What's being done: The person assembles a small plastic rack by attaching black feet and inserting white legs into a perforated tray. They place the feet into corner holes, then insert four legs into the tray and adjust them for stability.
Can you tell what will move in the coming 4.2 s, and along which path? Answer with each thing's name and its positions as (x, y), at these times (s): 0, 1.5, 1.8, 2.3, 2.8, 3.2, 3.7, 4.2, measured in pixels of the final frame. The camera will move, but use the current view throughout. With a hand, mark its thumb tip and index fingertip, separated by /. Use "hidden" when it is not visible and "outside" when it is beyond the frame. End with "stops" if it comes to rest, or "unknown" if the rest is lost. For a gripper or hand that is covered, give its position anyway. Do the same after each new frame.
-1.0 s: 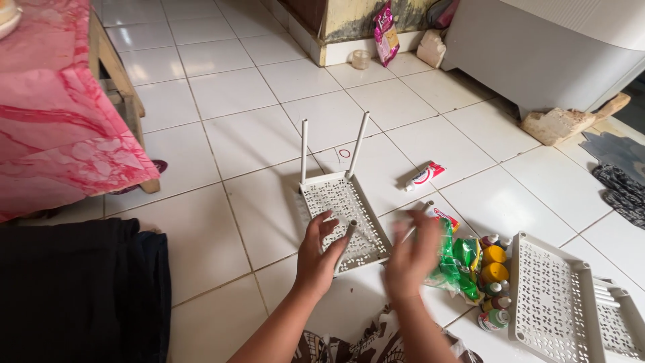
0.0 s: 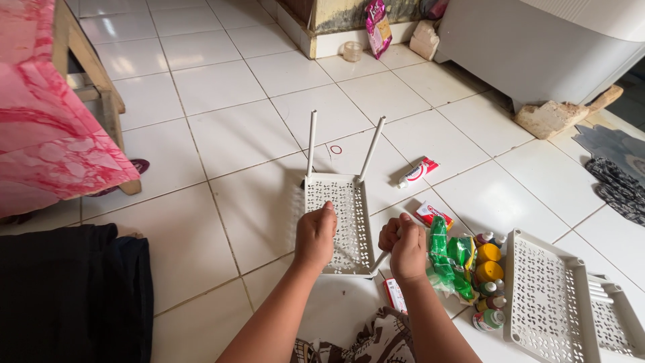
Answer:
white perforated rack base with four legs: (338, 224) (314, 245) (293, 253) (292, 255) (306, 257) (307, 244) (312, 253) (322, 261)
left hand: (329, 206)/(327, 234) (305, 288)/(294, 262) (259, 268)/(257, 261) (231, 209)/(247, 223) (241, 204)/(250, 229) (245, 205)/(247, 227) (240, 200)/(250, 224) (269, 200)/(250, 186)
right hand: (406, 216)/(406, 241) (290, 244)/(290, 270) (325, 236)/(322, 235) (392, 187)/(373, 191) (405, 214)/(395, 238) (407, 212)/(398, 237) (411, 211)/(390, 236) (501, 244)/(487, 245)

